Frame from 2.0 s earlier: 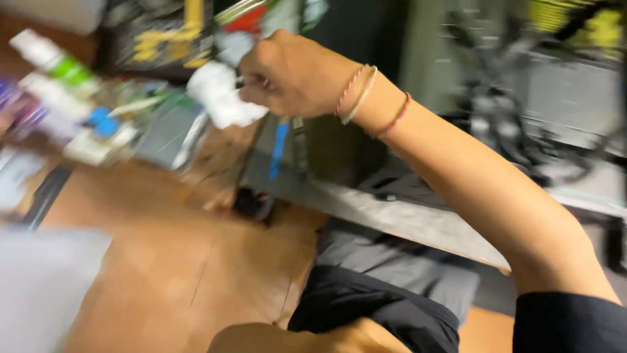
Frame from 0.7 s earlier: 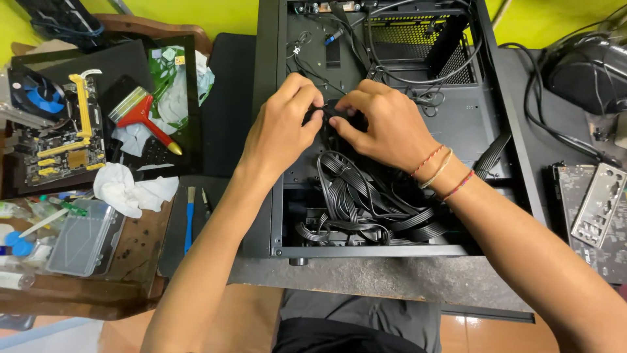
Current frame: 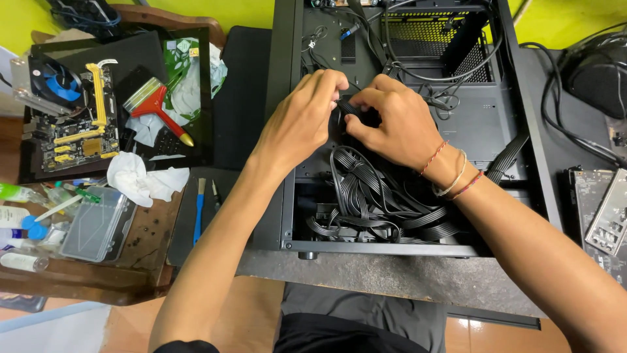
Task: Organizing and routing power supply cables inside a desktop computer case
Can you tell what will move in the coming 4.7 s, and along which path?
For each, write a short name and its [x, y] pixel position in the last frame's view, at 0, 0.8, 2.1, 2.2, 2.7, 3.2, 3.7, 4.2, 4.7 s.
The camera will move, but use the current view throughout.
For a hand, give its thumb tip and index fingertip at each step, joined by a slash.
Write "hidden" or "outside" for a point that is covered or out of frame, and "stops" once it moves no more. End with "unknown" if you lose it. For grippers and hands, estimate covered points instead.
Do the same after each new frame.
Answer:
left hand: [330, 99]/[344, 90] [323, 100]/[327, 85] [330, 106]/[321, 83] [328, 105]/[322, 82] [338, 103]/[328, 80] [331, 111]/[330, 80] [329, 106]/[339, 92] [338, 102]/[321, 70] [340, 107]/[319, 76]
right hand: [346, 120]/[354, 108] [346, 94]/[352, 95] [340, 127]/[349, 108] [341, 128]/[347, 107] [342, 127]/[349, 108] [342, 127]/[348, 109] [344, 129]/[350, 109] [344, 108]/[341, 101] [347, 105]/[340, 102]

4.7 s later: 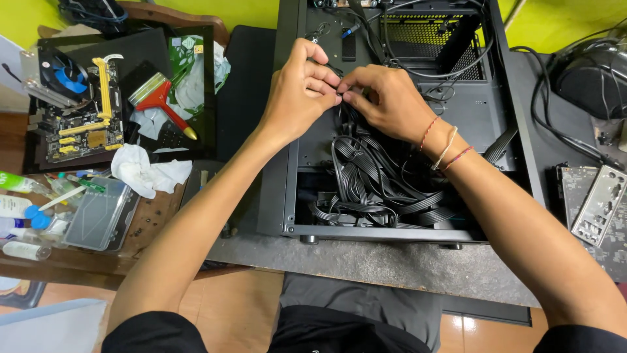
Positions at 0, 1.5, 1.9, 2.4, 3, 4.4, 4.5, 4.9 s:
black twist tie: [340, 92] [365, 82] [346, 83] [222, 157] [74, 219] hidden hidden hidden
left hand: [341, 98]/[322, 67] [331, 104]/[327, 96] [335, 91]/[335, 87] [222, 165]/[223, 186] [71, 228]/[84, 236] [83, 224]/[92, 224] [114, 197]/[128, 207] [193, 142]/[203, 150]
right hand: [347, 96]/[341, 93] [373, 73]/[373, 73] [355, 74]/[355, 80] [229, 149]/[234, 159] [74, 209]/[86, 212] [111, 212]/[128, 193] [120, 199]/[134, 186] [329, 107]/[320, 105]

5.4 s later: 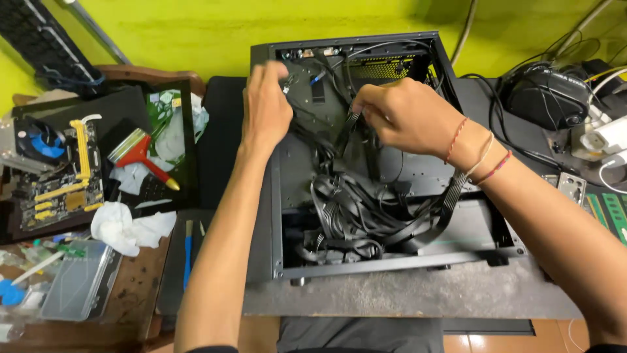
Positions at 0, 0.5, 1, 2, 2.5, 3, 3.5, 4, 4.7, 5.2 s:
left hand: [269, 91]/[285, 75] [301, 97]/[303, 93] [364, 107]/[367, 88] [351, 90]/[345, 95] [347, 96]/[346, 99] [354, 88]/[355, 87] [344, 89]/[362, 76] [338, 83]/[349, 65] [358, 92]/[341, 102] [346, 89]/[353, 83]
right hand: [374, 115]/[359, 111] [401, 84]/[392, 91] [402, 89]/[395, 100] [367, 96]/[359, 97] [361, 92]/[352, 86] [365, 95]/[353, 98] [362, 90]/[365, 89] [349, 90]/[353, 90] [384, 84]/[363, 82] [357, 96]/[351, 89]

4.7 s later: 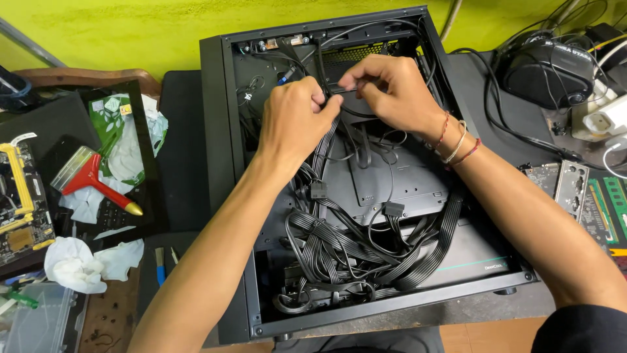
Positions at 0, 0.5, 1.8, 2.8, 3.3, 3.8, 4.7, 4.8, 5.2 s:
black twist tie: [343, 91] [330, 98] [324, 99] outside outside hidden hidden hidden hidden
left hand: [337, 97]/[318, 110] [322, 96]/[330, 89] [317, 104]/[322, 111] outside outside outside [324, 133]/[323, 114] [337, 120]/[332, 106] [334, 145]/[328, 120]
right hand: [369, 87]/[343, 86] [337, 105]/[329, 96] [330, 88]/[331, 98] outside [51, 350]/[72, 333] outside/[58, 352] [429, 129]/[431, 147] [433, 125]/[435, 147] [421, 129]/[418, 145]

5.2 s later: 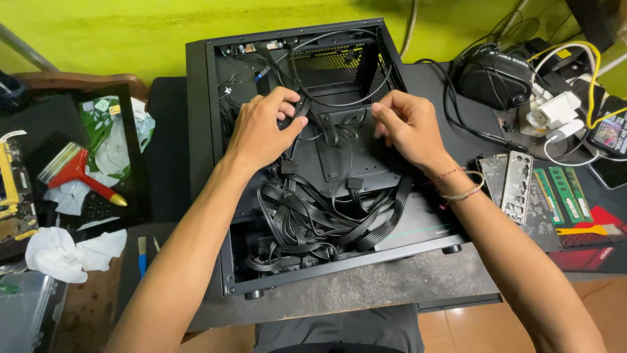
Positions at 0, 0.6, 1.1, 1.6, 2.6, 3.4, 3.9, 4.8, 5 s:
black power supply cable bundle: [309, 208] [304, 214] [305, 212] [305, 214] [302, 222] stops
left hand: [302, 124]/[297, 102] [286, 116]/[276, 87] [297, 126]/[300, 113] [297, 117]/[288, 123] [268, 173]/[261, 157] [263, 178]/[259, 171] [272, 176]/[278, 170] [270, 164]/[278, 164] [271, 157]/[273, 162]
right hand: [373, 106]/[373, 121] [360, 107]/[358, 120] [328, 127]/[341, 135] [344, 109]/[354, 109] [296, 180]/[291, 163] [297, 153]/[294, 151] [296, 156]/[295, 158] [289, 165]/[292, 162] [289, 177]/[288, 171]

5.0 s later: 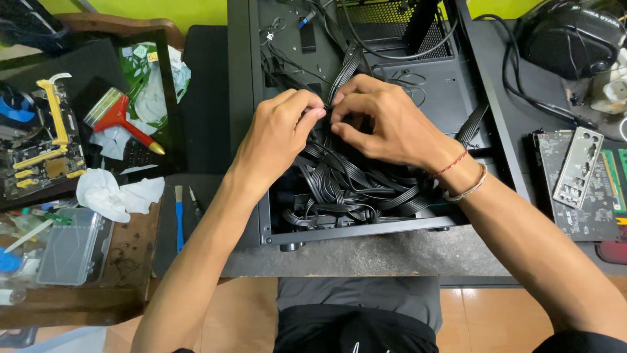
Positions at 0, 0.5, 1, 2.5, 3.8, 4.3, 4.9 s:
left hand: [320, 106]/[321, 112] [329, 114]/[326, 112] [320, 117]/[333, 104] [319, 112]/[325, 127] [322, 112]/[320, 116] [324, 116]/[331, 117] [327, 121]/[326, 117]
right hand: [339, 128]/[338, 123] [338, 122]/[332, 122] [344, 114]/[336, 111] [336, 124]/[329, 115] [339, 125]/[335, 119] [340, 119]/[338, 106] [337, 121]/[328, 112]

